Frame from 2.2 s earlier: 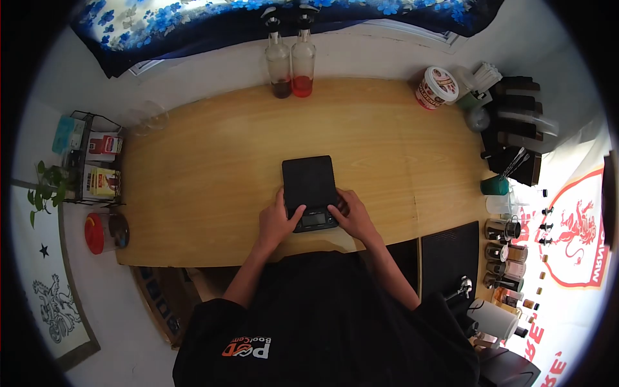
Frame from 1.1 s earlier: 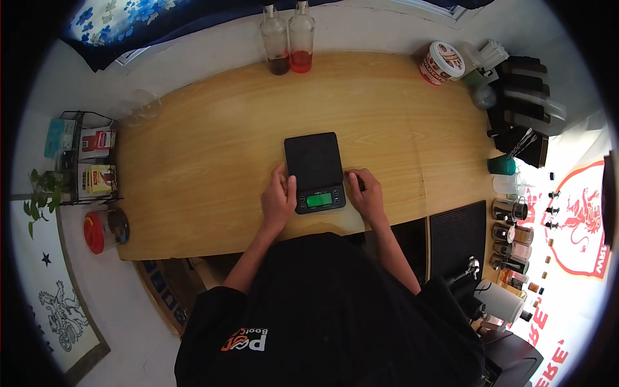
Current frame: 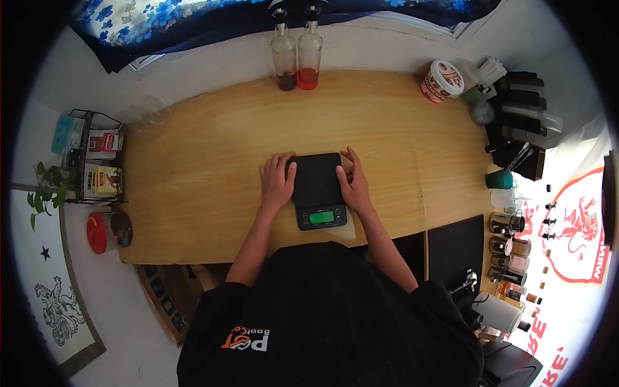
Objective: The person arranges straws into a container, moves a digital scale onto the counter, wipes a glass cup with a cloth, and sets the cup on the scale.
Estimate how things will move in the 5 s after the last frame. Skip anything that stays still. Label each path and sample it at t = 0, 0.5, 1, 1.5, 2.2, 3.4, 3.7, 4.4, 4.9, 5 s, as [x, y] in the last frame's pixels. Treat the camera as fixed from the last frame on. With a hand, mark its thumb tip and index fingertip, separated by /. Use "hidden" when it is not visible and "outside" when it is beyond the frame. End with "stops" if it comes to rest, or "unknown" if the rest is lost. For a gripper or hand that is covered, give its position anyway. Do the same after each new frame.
clear glass cup: [156, 110] [156, 110] [156, 110] [156, 110] [156, 110] [156, 110] [156, 110] [167, 146] [183, 203] [187, 211]
left hand: [291, 163]/[291, 156] [285, 172]/[282, 161] [284, 171]/[283, 161] [285, 171]/[283, 161] [283, 171]/[279, 164] [173, 190]/[171, 189] [158, 182]/[154, 178] [165, 174]/[152, 174] [192, 209]/[160, 190] [195, 218]/[162, 193]
right hand: [338, 168]/[349, 149] [344, 211]/[357, 186] [341, 212]/[356, 183] [348, 206]/[356, 188] [347, 204]/[352, 193] [233, 143]/[233, 127] [155, 125]/[151, 102] [168, 155]/[168, 152] [185, 225]/[179, 217] [192, 237]/[183, 218]

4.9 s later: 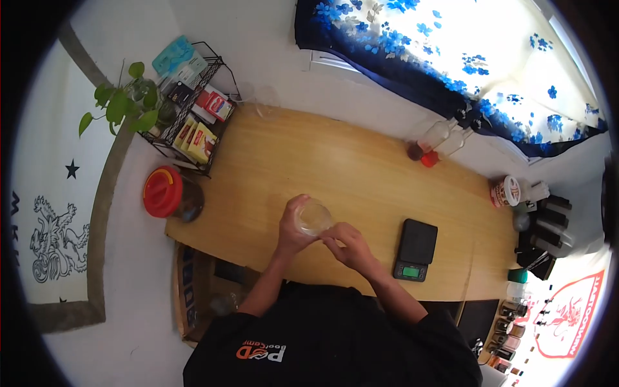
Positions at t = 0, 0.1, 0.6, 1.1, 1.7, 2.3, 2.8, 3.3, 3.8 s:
clear glass cup: [312, 219] [318, 229] [348, 270] [377, 322] outside outside outside outside outside
left hand: [328, 229]/[303, 197] [338, 241]/[314, 203] [354, 280]/[348, 246] [380, 338]/[391, 309] outside/[426, 385] outside outside outside outside
right hand: [321, 243]/[321, 234] [327, 257]/[334, 239] [337, 284]/[362, 246] [377, 349]/[404, 317] outside outside outside outside outside

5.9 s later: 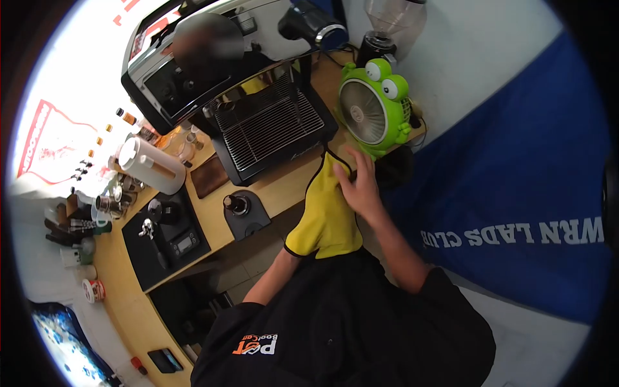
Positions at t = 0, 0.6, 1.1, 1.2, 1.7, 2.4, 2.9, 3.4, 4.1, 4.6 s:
clear glass cup: hidden hidden hidden hidden hidden hidden hidden [294, 196] [317, 207] [309, 213]
yellow and grey cloth: [326, 215] [318, 248] [318, 239] [312, 240] [312, 237] [319, 236] [305, 226] [302, 174] [330, 187] [328, 193]
left hand: [333, 194]/[334, 175] [321, 247]/[330, 232] [311, 253]/[315, 243] [309, 252]/[314, 240] [315, 241]/[320, 222] [322, 249]/[324, 228] [322, 231]/[317, 209] [319, 208]/[282, 176] [340, 223]/[306, 180] [337, 230]/[299, 186]
right hand: [335, 169]/[346, 151] [328, 225]/[310, 215] [320, 225]/[305, 220] [316, 226]/[300, 224] [313, 214]/[307, 207] [321, 215]/[320, 210] [310, 201]/[314, 208] [309, 190]/[291, 177] [313, 206]/[306, 180] [312, 212]/[303, 189]

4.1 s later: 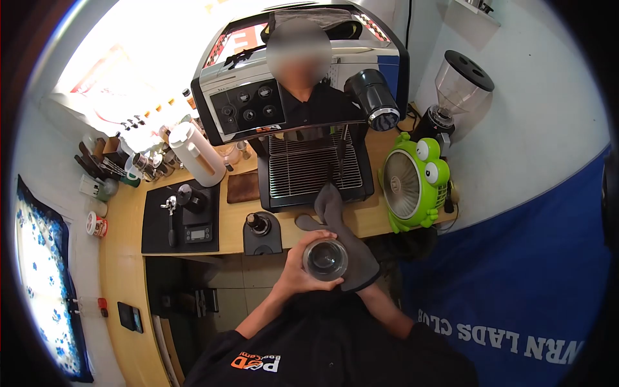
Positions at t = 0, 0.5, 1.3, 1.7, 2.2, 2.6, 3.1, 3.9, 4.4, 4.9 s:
clear glass cup: [325, 259] [316, 262] [335, 273] [327, 264] [334, 263] [326, 262] [321, 248] [309, 244] [314, 240] [311, 277]
yellow and grey cloth: [348, 242] [342, 250] [336, 230] [357, 260] [355, 236] [334, 231] [341, 240] [335, 228] [337, 235] [333, 252]
left hand: [340, 280]/[325, 233] [334, 285]/[316, 236] [353, 289]/[332, 243] [354, 284]/[331, 236] [352, 276]/[328, 232] [344, 288]/[329, 236] [327, 260]/[318, 223] [307, 234]/[319, 225] [320, 235]/[321, 221] [316, 283]/[326, 270]
right hand: [322, 257]/[325, 232] [319, 261]/[320, 238] [337, 266]/[333, 241] [329, 272]/[333, 242] [356, 254]/[344, 230] [326, 264]/[330, 242] [320, 257]/[327, 232] [319, 239]/[310, 220] [316, 240]/[321, 219] [333, 258]/[323, 246]

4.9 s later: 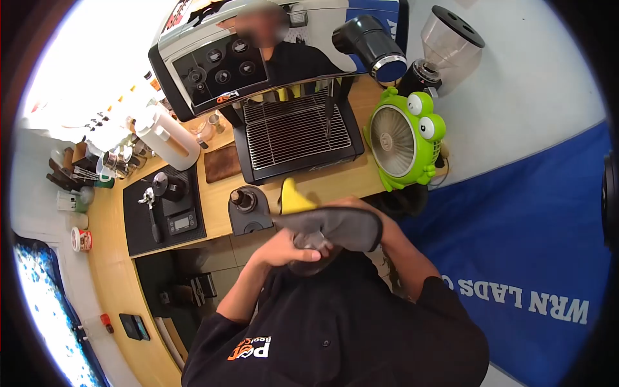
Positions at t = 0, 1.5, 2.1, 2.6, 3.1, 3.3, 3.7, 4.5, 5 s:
clear glass cup: [311, 252] [318, 228] [330, 244] [353, 228] [388, 249] [392, 245] [410, 231] [423, 206] [401, 239]
yellow and grey cloth: [332, 221] [313, 205] [353, 229] [386, 240] [411, 240] [416, 244] [421, 255] [441, 219] [421, 226]
left hand: [319, 257]/[326, 241] [334, 246]/[308, 202] [351, 261]/[323, 214] [370, 250]/[332, 210] [404, 270]/[384, 227] [408, 266]/[392, 223] [422, 232]/[411, 216] [419, 190]/[425, 204] [407, 230]/[408, 238]
right hand: [332, 228]/[319, 216] [312, 218]/[303, 208] [324, 239]/[322, 217] [360, 229]/[369, 206] [385, 245]/[384, 228] [390, 245]/[390, 229] [408, 255]/[411, 244] [433, 211]/[440, 200] [416, 220]/[410, 220]

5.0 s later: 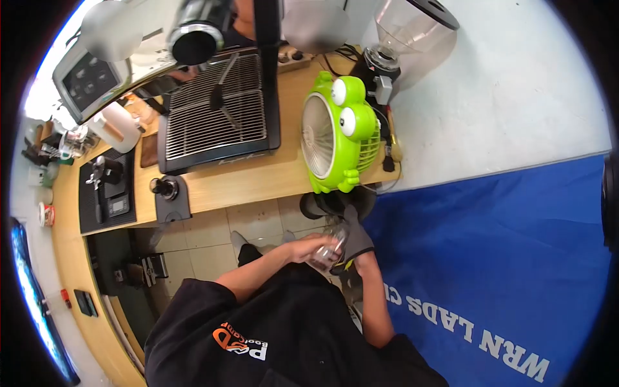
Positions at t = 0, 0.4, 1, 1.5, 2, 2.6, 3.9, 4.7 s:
clear glass cup: [329, 248] [284, 269] [261, 258] [232, 192] [232, 183] stops
yellow and grey cloth: [354, 237] [304, 243] [292, 233] [307, 248] [316, 244] [316, 244] [295, 233] [292, 216]
left hand: [334, 240]/[338, 248] [291, 266]/[298, 265] [269, 267]/[266, 248] [252, 203]/[219, 177] [249, 193]/[217, 171] [246, 201]/[206, 184] [292, 219]/[293, 220] [285, 197]/[287, 197]
right hand: [348, 229]/[342, 228] [298, 250]/[293, 241] [283, 243]/[277, 227] [296, 246]/[299, 233] [304, 239]/[306, 221] [305, 235]/[306, 228] [297, 223]/[297, 221] [294, 196]/[296, 194]

